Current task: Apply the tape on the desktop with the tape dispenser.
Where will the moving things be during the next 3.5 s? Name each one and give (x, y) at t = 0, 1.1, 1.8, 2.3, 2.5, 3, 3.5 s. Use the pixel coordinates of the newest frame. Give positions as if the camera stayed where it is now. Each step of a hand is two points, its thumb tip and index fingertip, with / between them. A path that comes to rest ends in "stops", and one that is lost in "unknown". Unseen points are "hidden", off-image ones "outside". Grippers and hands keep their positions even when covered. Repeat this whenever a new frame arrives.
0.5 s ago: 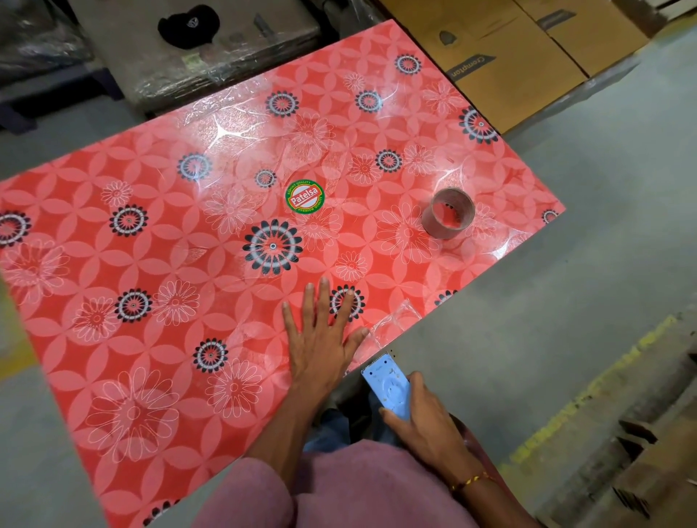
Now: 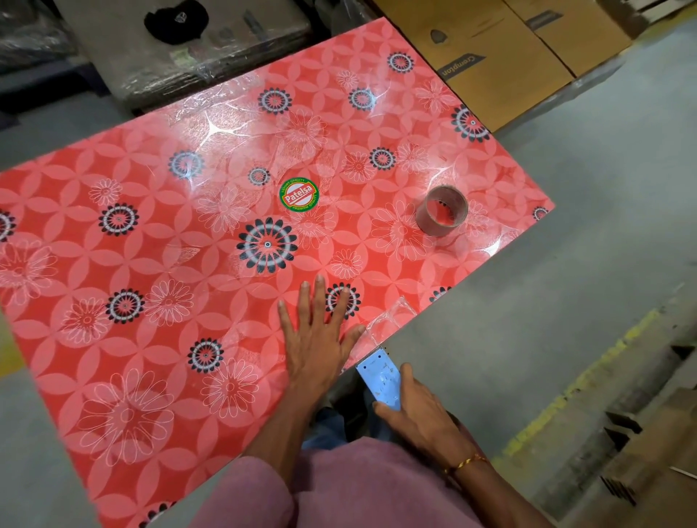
blue tape dispenser with tape roll: (384, 386) (411, 411) (430, 395) (390, 352) (367, 309) (332, 238) (313, 221)
left hand: (359, 323)/(341, 285) (358, 326)/(341, 289) (367, 329)/(376, 315) (342, 297)/(347, 318) (308, 284)/(318, 300) (271, 241)/(285, 275) (256, 218)/(262, 230)
right hand: (375, 404)/(398, 385) (387, 394)/(413, 387) (418, 352)/(418, 385) (372, 313)/(367, 342) (367, 275)/(362, 293) (331, 204)/(327, 220) (311, 185)/(308, 202)

